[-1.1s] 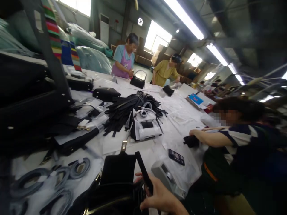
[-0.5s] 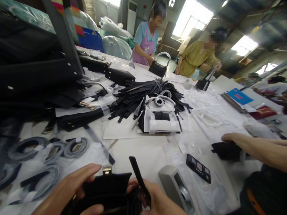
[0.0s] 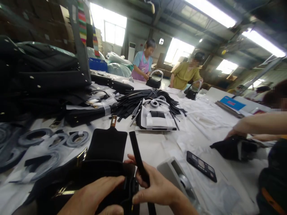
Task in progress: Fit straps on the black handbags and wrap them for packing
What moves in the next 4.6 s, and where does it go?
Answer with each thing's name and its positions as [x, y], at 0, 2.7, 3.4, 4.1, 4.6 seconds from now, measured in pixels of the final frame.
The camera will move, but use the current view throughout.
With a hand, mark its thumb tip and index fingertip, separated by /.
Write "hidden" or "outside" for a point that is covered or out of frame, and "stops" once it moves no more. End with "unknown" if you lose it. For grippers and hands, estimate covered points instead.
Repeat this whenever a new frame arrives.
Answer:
black handbag: [94, 182] [117, 153] [118, 206] outside outside
black leather strap: [140, 164] outside outside outside outside
right hand: [133, 207]/[129, 160] [137, 145]/[141, 137] [161, 208]/[160, 185] outside outside

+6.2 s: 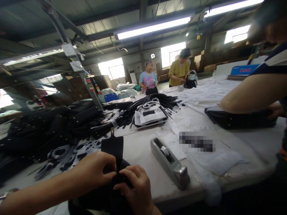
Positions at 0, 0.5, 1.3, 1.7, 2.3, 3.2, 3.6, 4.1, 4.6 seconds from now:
black handbag: [104, 194] [105, 193] [104, 187] [104, 188] [101, 189] [99, 187] [105, 189] [104, 195] [102, 195]
black leather strap: [117, 177] [117, 175] [118, 178] [119, 179] [133, 180] [121, 183] [118, 183] [112, 189] [115, 191]
left hand: [114, 173]/[115, 175] [112, 174]/[114, 173] [116, 194]/[122, 176] [118, 187]/[123, 180] [115, 188]/[118, 182] [117, 188]/[118, 179] [119, 186]/[118, 186] [106, 194]/[110, 186] [113, 193]/[111, 184]
right hand: [112, 186]/[120, 174] [113, 184]/[119, 172] [121, 186]/[122, 174] [124, 183]/[124, 173] [159, 179]/[152, 181] [130, 181]/[127, 181] [124, 185]/[122, 185] [120, 197]/[119, 193] [118, 198]/[119, 194]

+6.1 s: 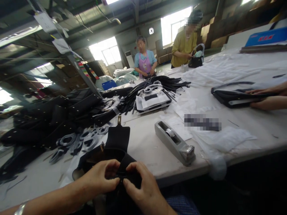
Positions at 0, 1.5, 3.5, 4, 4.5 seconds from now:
black handbag: [110, 182] [81, 188] hidden [122, 160] [110, 162]
black leather strap: [121, 176] [39, 212] hidden hidden hidden
left hand: [122, 182]/[123, 174] [72, 176]/[92, 165] unknown
right hand: [129, 182]/[128, 172] [96, 161]/[86, 152] unknown

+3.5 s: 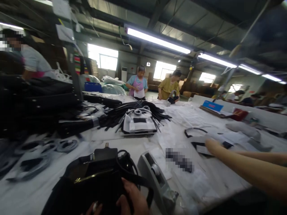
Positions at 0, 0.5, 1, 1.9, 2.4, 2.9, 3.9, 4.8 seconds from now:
black handbag: hidden [93, 213] outside outside outside outside outside outside
black leather strap: hidden hidden hidden [71, 189] hidden hidden [78, 172] [81, 173]

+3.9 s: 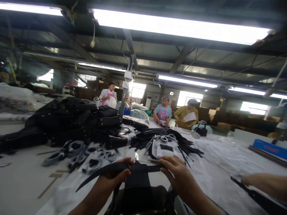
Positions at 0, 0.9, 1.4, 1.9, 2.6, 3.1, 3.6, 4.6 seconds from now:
black handbag: [139, 200] [144, 201] [141, 208] outside outside outside [123, 200] [132, 202]
black leather strap: [141, 168] [147, 167] [125, 183] [117, 180] [107, 201] [123, 176] [114, 171] [128, 166]
left hand: [130, 169]/[131, 160] [136, 174]/[136, 167] unknown
right hand: [163, 167]/[157, 163] [96, 204]/[89, 198] [119, 193]/[125, 180] [122, 180]/[120, 177] [127, 192]/[115, 188] [124, 186]/[116, 178] [119, 173]/[121, 174] [128, 193]/[125, 183]

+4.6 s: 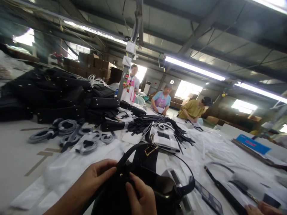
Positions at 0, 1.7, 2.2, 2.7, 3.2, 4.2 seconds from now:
black handbag: [132, 194] hidden [140, 204] [140, 207] outside outside
black leather strap: [128, 155] hidden [163, 175] [158, 171] [149, 172] [143, 174]

